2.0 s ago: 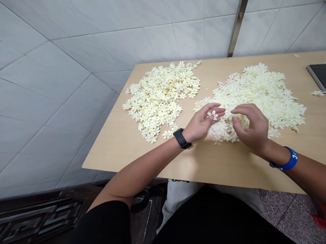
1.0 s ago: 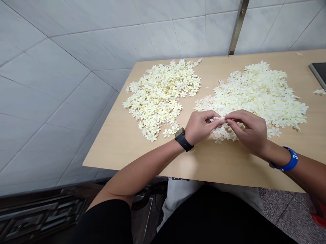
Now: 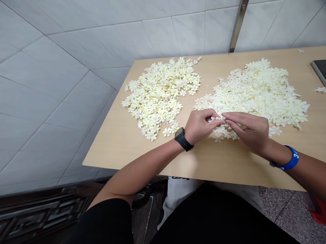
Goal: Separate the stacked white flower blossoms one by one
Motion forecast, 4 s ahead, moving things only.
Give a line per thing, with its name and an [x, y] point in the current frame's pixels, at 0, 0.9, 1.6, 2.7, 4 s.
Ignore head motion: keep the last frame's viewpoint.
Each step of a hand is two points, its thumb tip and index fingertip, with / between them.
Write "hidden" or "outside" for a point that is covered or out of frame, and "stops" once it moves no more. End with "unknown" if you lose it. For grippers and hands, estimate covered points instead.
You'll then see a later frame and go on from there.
right hand: [228, 121]/[221, 120] [228, 121]/[221, 120] [226, 122]/[226, 124] [224, 119]/[226, 122] [227, 120]/[223, 119]

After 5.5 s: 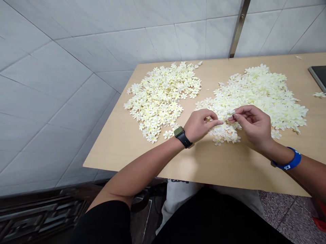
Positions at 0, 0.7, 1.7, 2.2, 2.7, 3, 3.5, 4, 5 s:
white flower blossom stack: [222, 119] [222, 121] [224, 120] [224, 121] [223, 121] [223, 121] [217, 115] [218, 113] [212, 111]
left hand: [224, 121]/[216, 123] [226, 123]/[218, 125] [230, 125]/[225, 121] [224, 122]/[221, 121] [223, 123]/[221, 127] [228, 125]/[216, 127] [216, 118]/[217, 116] [217, 116]/[217, 116] [205, 115]/[209, 111]
right hand: [234, 115]/[236, 115] [227, 122]/[227, 125] [227, 122]/[228, 124] [222, 124]/[225, 122] [222, 123]/[226, 124] [224, 122]/[226, 122] [232, 115]/[230, 119] [231, 117]/[230, 119] [233, 118]/[228, 120]

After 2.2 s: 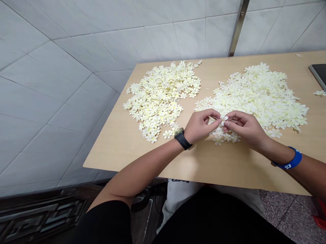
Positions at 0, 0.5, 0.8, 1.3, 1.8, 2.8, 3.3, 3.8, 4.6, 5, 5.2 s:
white flower blossom stack: [224, 120] [223, 120] [223, 120] [217, 114] [218, 113] [212, 110] [217, 120] [224, 118] [226, 122] [225, 119] [220, 115]
left hand: [224, 121]/[221, 121] [223, 123]/[221, 126] [229, 125]/[216, 127] [216, 118]/[217, 116] [217, 115]/[217, 115] [205, 115]/[209, 110] [222, 120]/[233, 106] [224, 119]/[231, 112] [226, 122]/[218, 126] [228, 120]/[216, 120] [224, 115]/[218, 118]
right hand: [222, 123]/[225, 122] [222, 123]/[226, 124] [224, 122]/[226, 121] [232, 115]/[230, 118] [231, 116]/[230, 118] [233, 117]/[228, 119] [223, 126]/[220, 126] [227, 120]/[225, 119] [222, 128]/[226, 124] [227, 120]/[228, 124] [230, 115]/[232, 120]

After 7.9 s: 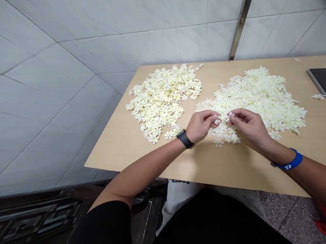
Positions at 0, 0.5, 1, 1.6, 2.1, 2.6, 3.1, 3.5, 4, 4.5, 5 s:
left hand: [217, 116]/[220, 118] [221, 118]/[216, 123] [209, 107]/[215, 105] [191, 91]/[198, 91] [186, 96]/[188, 97] [202, 100]/[208, 101] [200, 102]/[202, 100] [218, 100]/[212, 93] [222, 86]/[224, 83] [193, 100]/[194, 97] [190, 96]/[191, 97]
right hand: [228, 119]/[229, 117] [231, 117]/[234, 122] [222, 128]/[217, 116] [214, 122]/[210, 113] [258, 95]/[252, 93] [259, 102]/[253, 103] [261, 102]/[254, 104] [262, 102]/[256, 104] [272, 98]/[264, 100] [255, 107]/[248, 111] [258, 107]/[251, 111]

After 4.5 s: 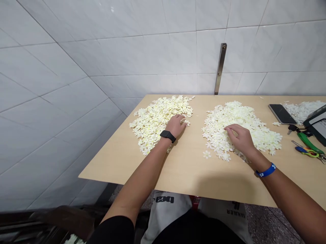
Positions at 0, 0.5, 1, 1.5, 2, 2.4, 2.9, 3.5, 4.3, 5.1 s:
white flower blossom stack: [183, 120] [180, 120] [205, 128] [199, 124] [207, 130] [216, 138] [216, 139] [215, 138] [218, 139] [216, 137]
left hand: [185, 122]/[186, 120] [182, 119]/[183, 120] [206, 131]/[207, 131] [198, 125]/[201, 124] [209, 132]/[208, 131] [214, 138]/[212, 141] [214, 139]/[212, 144] [213, 136]/[212, 139] [217, 143]/[214, 141] [214, 139]/[214, 140]
right hand: [227, 129]/[224, 132] [229, 129]/[225, 132] [264, 116]/[260, 115] [262, 117]/[258, 120] [232, 126]/[230, 128] [217, 138]/[221, 145] [216, 139]/[224, 146] [217, 139]/[225, 147] [217, 140]/[218, 148] [216, 139]/[215, 139]

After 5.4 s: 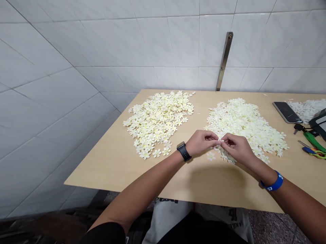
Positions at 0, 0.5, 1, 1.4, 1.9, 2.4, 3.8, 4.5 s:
right hand: [221, 142]/[222, 146] [224, 139]/[222, 140] [224, 141]/[223, 144] [222, 143]/[221, 146] [224, 138]/[223, 139] [224, 139]/[223, 139] [224, 141]/[218, 142] [221, 141]/[219, 141]

